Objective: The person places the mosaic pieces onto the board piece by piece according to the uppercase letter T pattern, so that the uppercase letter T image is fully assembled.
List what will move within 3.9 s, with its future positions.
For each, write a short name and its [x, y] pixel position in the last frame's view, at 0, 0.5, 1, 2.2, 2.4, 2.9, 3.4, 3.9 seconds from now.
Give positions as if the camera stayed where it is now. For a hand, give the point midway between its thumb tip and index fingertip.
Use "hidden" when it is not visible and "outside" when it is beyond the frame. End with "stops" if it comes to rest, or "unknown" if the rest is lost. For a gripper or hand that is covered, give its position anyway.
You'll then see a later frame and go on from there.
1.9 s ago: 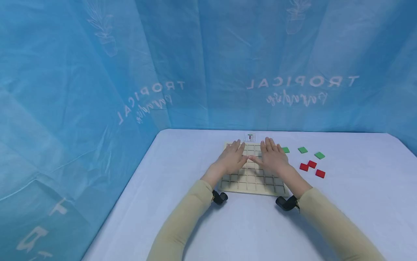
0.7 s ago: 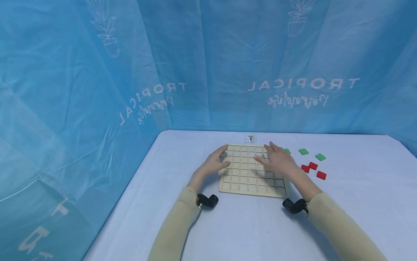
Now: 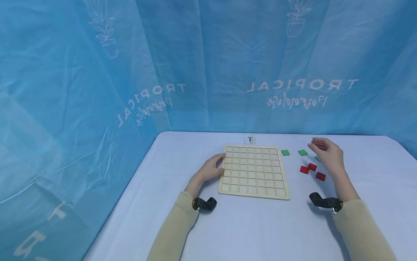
green square tile: [317, 158] [317, 158] [319, 158] [257, 144] [249, 146] [243, 151] stops
right hand: [305, 141] [317, 151] [315, 156] [254, 143] [245, 144] [239, 149] [238, 153] [238, 149]

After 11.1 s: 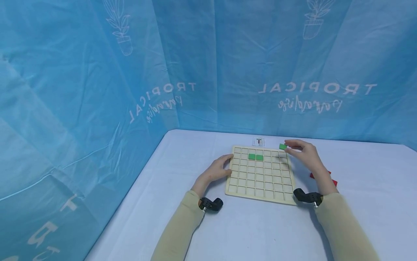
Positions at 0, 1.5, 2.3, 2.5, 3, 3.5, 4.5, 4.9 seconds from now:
green square tile: [283, 146] [267, 158] stops
red square tile: [329, 173] [329, 173] [329, 173] [329, 173] [329, 173] [325, 173] [327, 159] [296, 151]
right hand: [279, 145] [263, 156] [294, 140] [316, 143] [326, 160] [322, 169] [323, 157] [293, 148]

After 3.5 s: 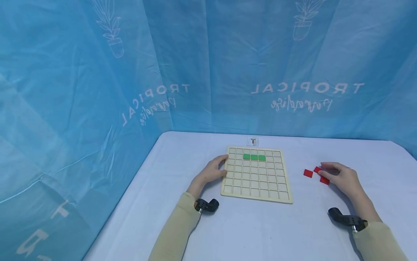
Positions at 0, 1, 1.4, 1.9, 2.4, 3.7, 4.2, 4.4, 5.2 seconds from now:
red square tile: [318, 170] [319, 157] [290, 149] [261, 150] [257, 153] [255, 163] stops
right hand: [315, 167] [316, 155] [286, 147] [258, 148] [253, 152] [250, 162] [250, 157] [253, 152] [323, 163]

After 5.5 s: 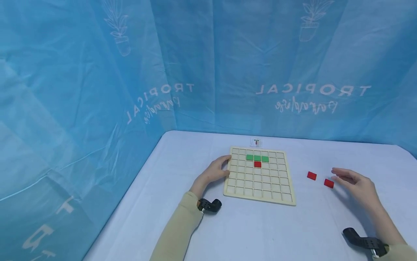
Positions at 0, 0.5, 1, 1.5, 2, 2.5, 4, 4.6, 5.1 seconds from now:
red square tile: [329, 183] [328, 183] [333, 177] [325, 160] [278, 154] [262, 156] [257, 170] stops
right hand: [328, 172] [323, 179] [327, 175] [318, 159] [272, 152] [256, 154] [251, 169] [251, 159] [293, 156]

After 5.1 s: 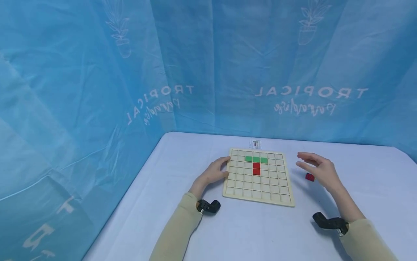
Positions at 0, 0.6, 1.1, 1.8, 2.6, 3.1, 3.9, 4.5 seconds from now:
red square tile: [310, 177] [310, 177] [310, 176] [310, 157] [263, 160] [259, 167] [257, 176] [257, 178]
right hand: [291, 158] [306, 169] [305, 174] [304, 157] [259, 158] [253, 165] [251, 175] [250, 177]

